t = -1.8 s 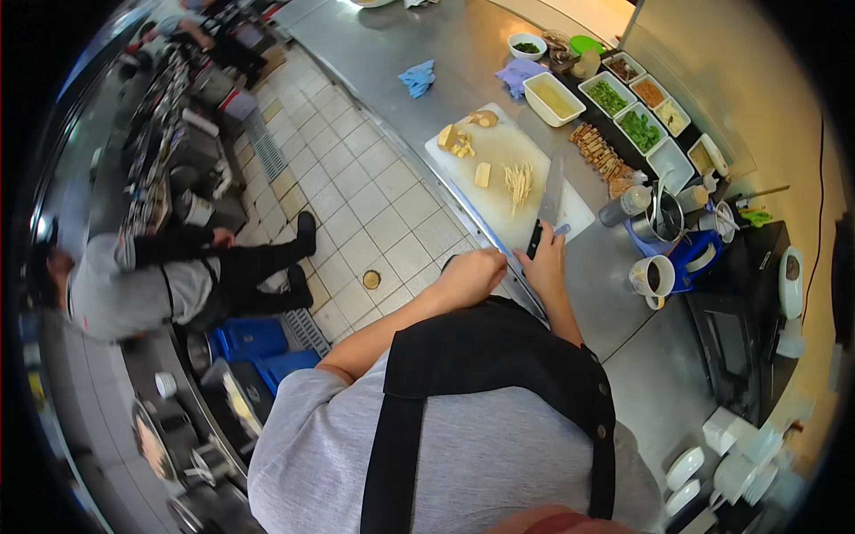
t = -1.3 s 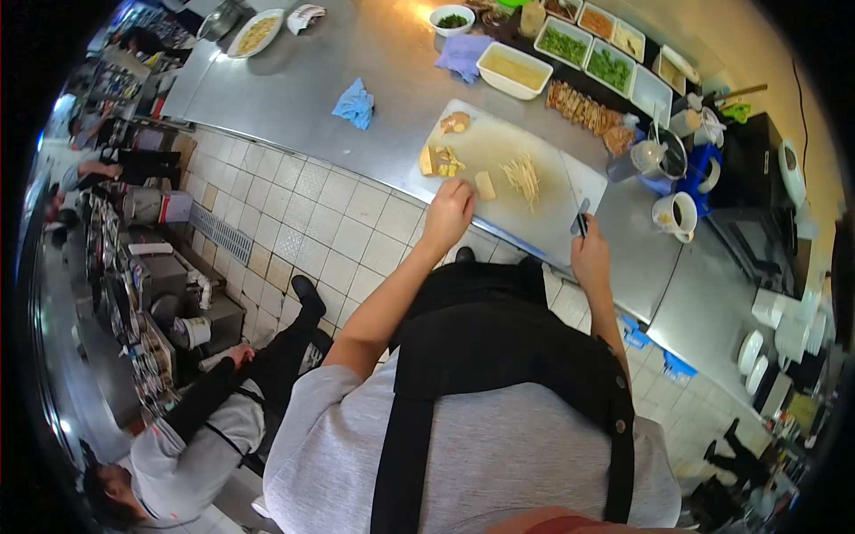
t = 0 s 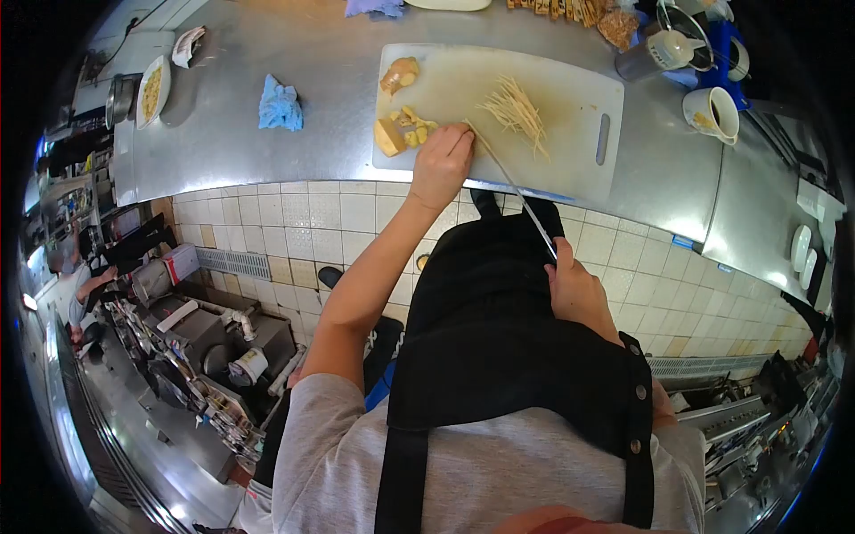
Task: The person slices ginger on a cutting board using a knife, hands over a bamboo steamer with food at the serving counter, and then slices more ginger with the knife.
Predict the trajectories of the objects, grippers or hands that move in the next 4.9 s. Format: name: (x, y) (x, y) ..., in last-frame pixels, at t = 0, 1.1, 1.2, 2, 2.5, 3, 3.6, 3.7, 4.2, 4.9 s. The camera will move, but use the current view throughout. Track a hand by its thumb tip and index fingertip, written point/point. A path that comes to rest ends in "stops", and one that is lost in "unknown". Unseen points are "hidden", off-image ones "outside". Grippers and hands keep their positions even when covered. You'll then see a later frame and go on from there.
black-handled kitchen knife: (520, 196) (512, 155) (511, 163) (499, 155) (516, 177) (512, 149) (503, 162) (496, 154) (508, 167) (517, 144)
right hand: (548, 267)/(561, 244) (544, 215)/(552, 206) (548, 226)/(556, 218) (540, 213)/(546, 201) (554, 241)/(561, 235) (549, 213)/(555, 202) (541, 222)/(548, 215) (536, 213)/(543, 204) (548, 229)/(555, 218) (549, 207)/(557, 200)

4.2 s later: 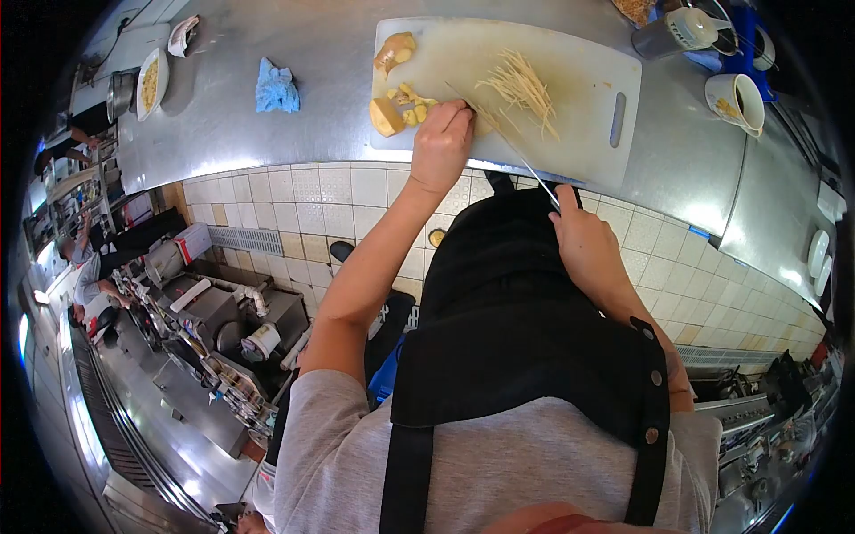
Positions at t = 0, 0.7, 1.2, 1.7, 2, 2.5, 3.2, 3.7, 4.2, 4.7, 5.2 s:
black-handled kitchen knife: (512, 148) (522, 123) (513, 148) (508, 127) (515, 149) (509, 124) (503, 136) (519, 153) (497, 130) (516, 151) (507, 125)
right hand: (554, 215)/(563, 203) (557, 191)/(566, 184) (555, 217)/(564, 207) (551, 190)/(561, 181) (558, 215)/(565, 205) (550, 185)/(560, 178) (547, 196)/(556, 186) (563, 219)/(572, 208) (542, 188)/(551, 178) (559, 214)/(567, 203) (548, 187)/(559, 178)

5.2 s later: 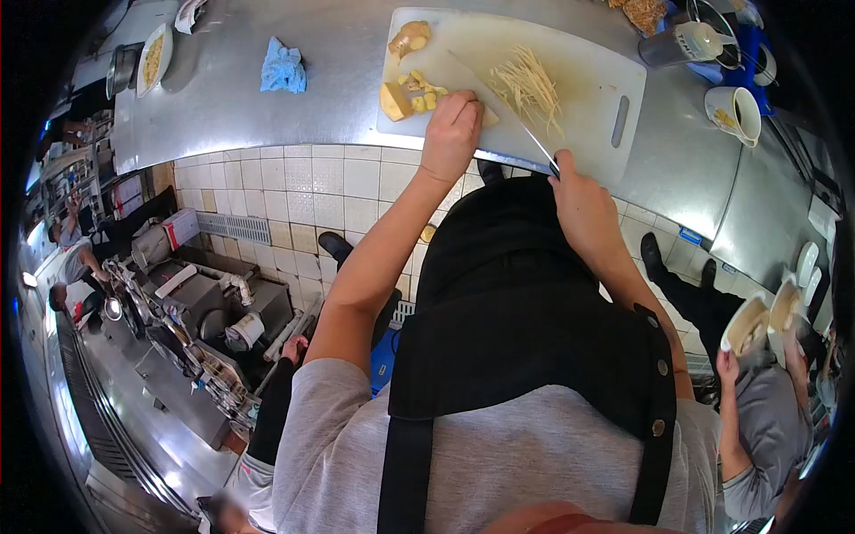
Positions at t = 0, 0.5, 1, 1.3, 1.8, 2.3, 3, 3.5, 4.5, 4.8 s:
black-handled kitchen knife: (516, 117) (516, 135) (514, 133) (516, 136) (514, 131) (505, 124) (515, 135) (501, 113) (515, 134) (513, 132)
right hand: (552, 180)/(562, 172) (553, 200)/(562, 189) (558, 196)/(567, 187) (555, 200)/(564, 189) (557, 192)/(568, 184) (544, 183)/(554, 174) (555, 198)/(565, 189) (542, 176)/(554, 167) (556, 198)/(565, 185) (551, 196)/(560, 185)

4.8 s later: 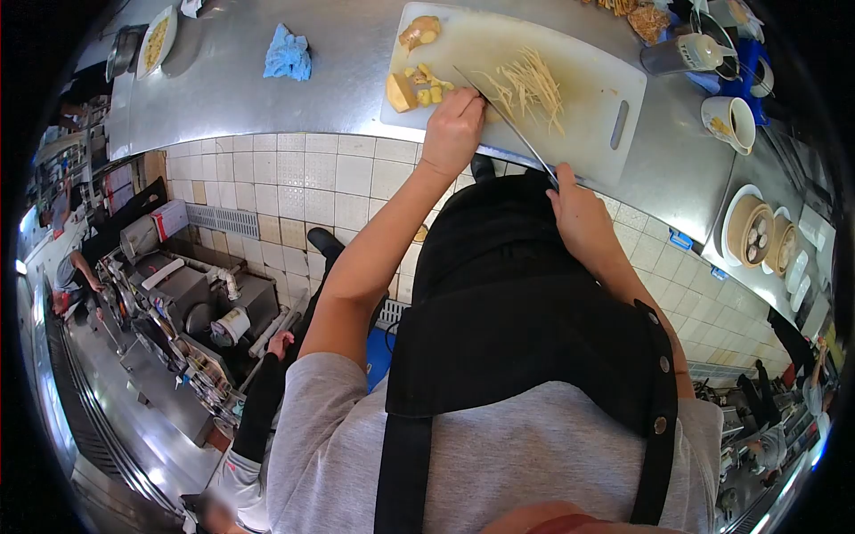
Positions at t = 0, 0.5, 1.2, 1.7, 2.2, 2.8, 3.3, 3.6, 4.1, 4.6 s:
black-handled kitchen knife: (516, 129) (516, 128) (525, 108) (544, 113) (605, 180) (602, 104) stops
bamboo steamer with dumplings: (752, 232) (752, 232) (752, 232) (752, 232) (752, 232) (752, 232) (752, 232) (753, 235) (744, 225) (677, 195)
round white plate: (728, 230) (728, 230) (728, 230) (728, 230) (728, 230) (728, 230) (728, 230) (734, 243) (727, 236) (662, 229)
left hand: (481, 109)/(481, 105) (479, 112)/(483, 107) (484, 109)/(484, 105) (544, 117)/(548, 105) (545, 88)/(540, 87) (586, 126)/(574, 132) (718, 186)/(709, 186) (738, 201)/(724, 200) (727, 187)/(721, 192) (603, 175)/(616, 173)
right hand: (551, 193)/(560, 183) (553, 191)/(564, 184) (555, 170)/(564, 163) (584, 180)/(587, 162) (636, 254)/(645, 230) (655, 182)/(662, 168) (757, 268)/(752, 266) (771, 260)/(759, 259) (777, 262)/(767, 257) (753, 249)/(741, 249)

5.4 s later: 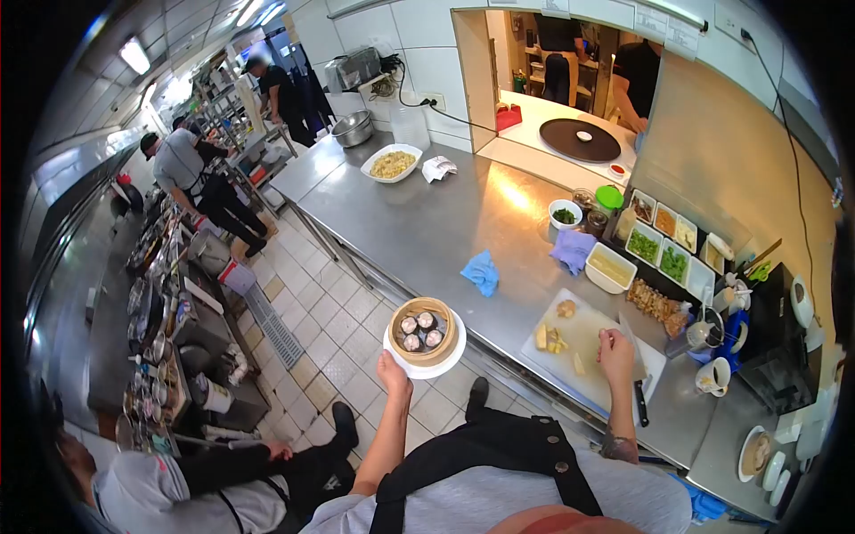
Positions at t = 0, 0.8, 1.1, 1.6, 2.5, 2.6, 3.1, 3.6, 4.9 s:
bamboo steamer with dumplings: (422, 331) (447, 226) (492, 204) stops
round white plate: (430, 358) (443, 248) (484, 219) stops
blue cleaning cloth: (481, 272) (481, 272) (481, 272) (482, 270) (458, 222) (454, 228) (440, 243) stops
squeeze bottle of yellowish oil: (596, 223) (630, 228) (639, 216) (548, 201) (614, 188) (643, 188) (629, 222) stops
small wooden tongs: hidden hidden hidden hidden hidden hidden hidden (670, 301) (508, 207)
left hand: (384, 350)/(394, 346) (415, 236)/(421, 237) (448, 208)/(455, 224) (474, 263)/(478, 260) (460, 214)/(459, 211) (456, 221)/(454, 218) (437, 241)/(444, 233) (435, 240)/(435, 234) (428, 248)/(431, 235)
right hand: (603, 330)/(602, 338) (613, 218)/(638, 222) (619, 201)/(639, 204) (510, 193)/(511, 191) (594, 178)/(618, 175) (624, 173)/(648, 177) (618, 212)/(639, 216) (656, 318)/(660, 316) (503, 233)/(504, 238)

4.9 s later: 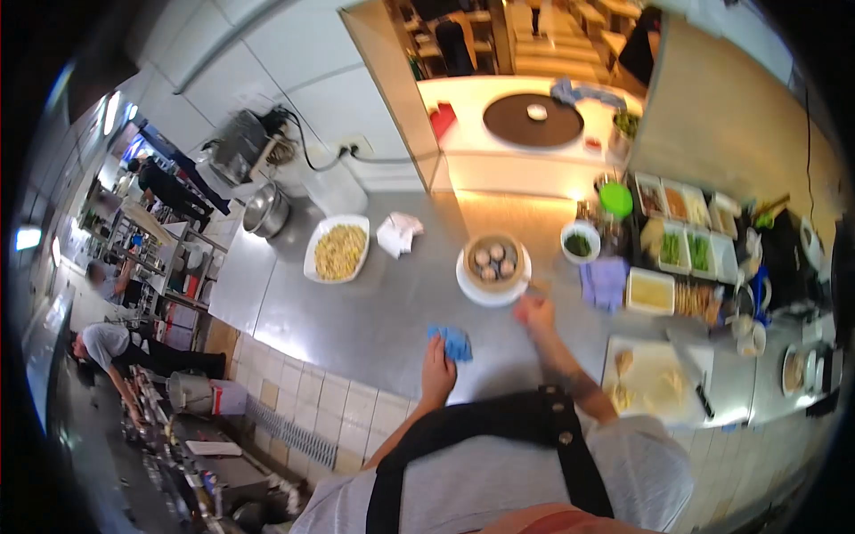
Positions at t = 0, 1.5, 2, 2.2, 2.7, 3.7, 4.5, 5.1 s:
blue cleaning cloth: (452, 342) (453, 341) (453, 342) (454, 343) (453, 344) (449, 342) (477, 323) (478, 321)
small wooden tongs: (536, 287) (538, 186) hidden hidden hidden hidden hidden hidden
white paper order ticket: hidden outside outside (402, 12) (387, 202) (406, 242) (406, 242) hidden
left hand: (447, 356)/(443, 339) (449, 358)/(441, 342) (451, 356)/(444, 344) (451, 356)/(444, 343) (449, 356)/(441, 341) (446, 355)/(443, 342) (474, 325)/(466, 318) (504, 342)/(494, 326)
right hand: (520, 295)/(522, 299) outside outside (401, 10)/(421, 13) (388, 211)/(379, 194) (526, 378)/(523, 367) (548, 462)/(558, 447) (556, 499)/(565, 486)

